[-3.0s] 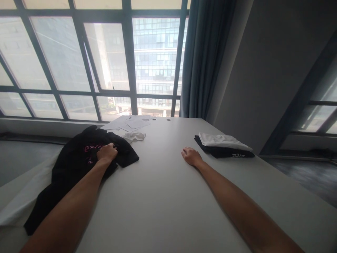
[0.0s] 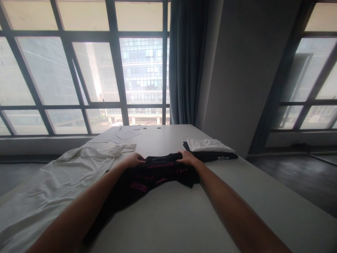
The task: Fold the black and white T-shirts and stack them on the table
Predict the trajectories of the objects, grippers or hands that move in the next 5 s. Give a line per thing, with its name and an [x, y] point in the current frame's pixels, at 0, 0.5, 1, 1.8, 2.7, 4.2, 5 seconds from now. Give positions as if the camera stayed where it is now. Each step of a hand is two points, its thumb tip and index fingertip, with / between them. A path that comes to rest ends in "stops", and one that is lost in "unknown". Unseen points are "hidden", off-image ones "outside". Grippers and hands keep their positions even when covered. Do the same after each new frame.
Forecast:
black T-shirt with pink lettering: [150, 176] [149, 175] [149, 173] [143, 180] [146, 156] [147, 164] [148, 161]
left hand: [147, 163]/[145, 162] [145, 164]/[144, 160] [145, 159]/[144, 160] [119, 175]/[123, 172] [145, 162]/[141, 158] [129, 185]/[131, 183] [136, 172]/[136, 170]
right hand: [177, 162]/[177, 155] [183, 149]/[186, 149] [184, 142]/[187, 143] [195, 161]/[191, 160] [154, 160]/[158, 155] [147, 199]/[151, 187] [144, 188]/[143, 187]

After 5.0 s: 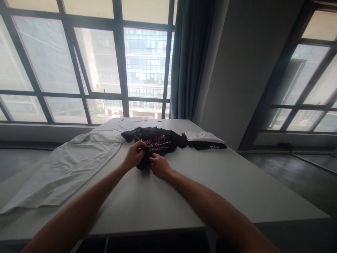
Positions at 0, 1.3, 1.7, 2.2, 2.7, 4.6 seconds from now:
black T-shirt with pink lettering: [154, 143] [150, 144] [151, 141] [157, 140] [155, 155] [154, 169]
left hand: [146, 148]/[146, 148] [122, 137]/[121, 140] [119, 137]/[120, 139] [119, 138]/[120, 139] [113, 161]/[117, 160] [118, 153]/[113, 155]
right hand: [150, 165]/[148, 164] [172, 155]/[170, 154] [183, 151]/[181, 146] [202, 135]/[198, 130] [199, 150]/[194, 153] [193, 151]/[197, 150]

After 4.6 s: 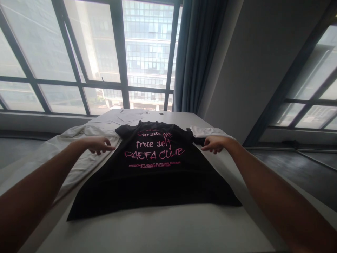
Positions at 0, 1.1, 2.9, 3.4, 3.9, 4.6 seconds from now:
black T-shirt with pink lettering: [155, 169] [154, 161] [155, 159] [153, 159] [154, 164] [152, 163]
left hand: [114, 151]/[109, 152] [117, 120]/[113, 119] unknown
right hand: [200, 151]/[205, 148] [187, 123]/[190, 125] [198, 116]/[202, 117] [195, 124]/[201, 122] [175, 132]/[176, 128] [156, 127]/[156, 126]

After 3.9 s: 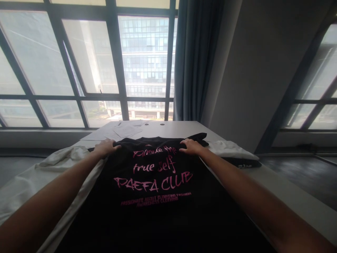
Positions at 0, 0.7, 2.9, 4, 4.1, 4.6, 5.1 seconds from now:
black T-shirt with pink lettering: [155, 193] [153, 192] [155, 185] [159, 184] stops
left hand: [121, 149]/[116, 143] [124, 157]/[122, 153] unknown
right hand: [179, 151]/[180, 144] [156, 144]/[156, 143] [168, 156]/[168, 154] stops

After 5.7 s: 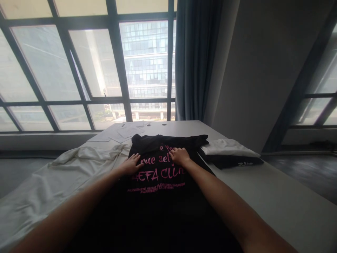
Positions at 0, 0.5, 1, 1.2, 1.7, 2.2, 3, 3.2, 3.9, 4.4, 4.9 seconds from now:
black T-shirt with pink lettering: [157, 186] [161, 186] [162, 184] [157, 184] [155, 185] [155, 185] [156, 183] [156, 184] [157, 174] stops
left hand: [144, 164]/[140, 156] [130, 168]/[131, 172] [133, 173]/[137, 168] [133, 174]/[137, 168] [133, 174]/[137, 168] [133, 174]/[137, 168] [132, 173]/[137, 167] [131, 171]/[136, 166] [129, 170]/[133, 166] [129, 171]/[132, 166] [127, 176]/[128, 168]
right hand: [169, 154]/[171, 153] [198, 140]/[205, 138] [186, 127]/[189, 127] [162, 133]/[163, 130] [148, 143]/[148, 141] [159, 136]/[160, 135] [151, 143]/[155, 138] [145, 149]/[151, 144] [156, 140]/[160, 137] [162, 144]/[165, 142] [182, 165]/[185, 157]

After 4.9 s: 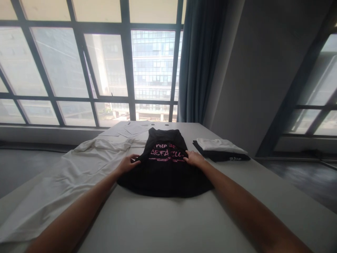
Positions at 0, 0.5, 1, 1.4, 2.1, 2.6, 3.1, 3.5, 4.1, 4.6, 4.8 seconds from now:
left hand: [141, 162]/[140, 157] [133, 171]/[131, 170] [154, 174]/[155, 170] [158, 188]/[162, 183] [163, 183]/[167, 179] [151, 198]/[154, 187] [140, 188]/[145, 184] [143, 183]/[147, 182] [140, 181]/[145, 179] [142, 180]/[148, 184] [145, 181]/[149, 180]
right hand: [184, 158]/[186, 152] [203, 166]/[205, 162] [186, 171]/[184, 165] [181, 182]/[178, 176] [178, 180]/[174, 173] [181, 200]/[176, 180] [189, 195]/[181, 186] [202, 193]/[190, 186] [205, 188]/[198, 185] [189, 180]/[186, 183] [187, 183]/[183, 184]

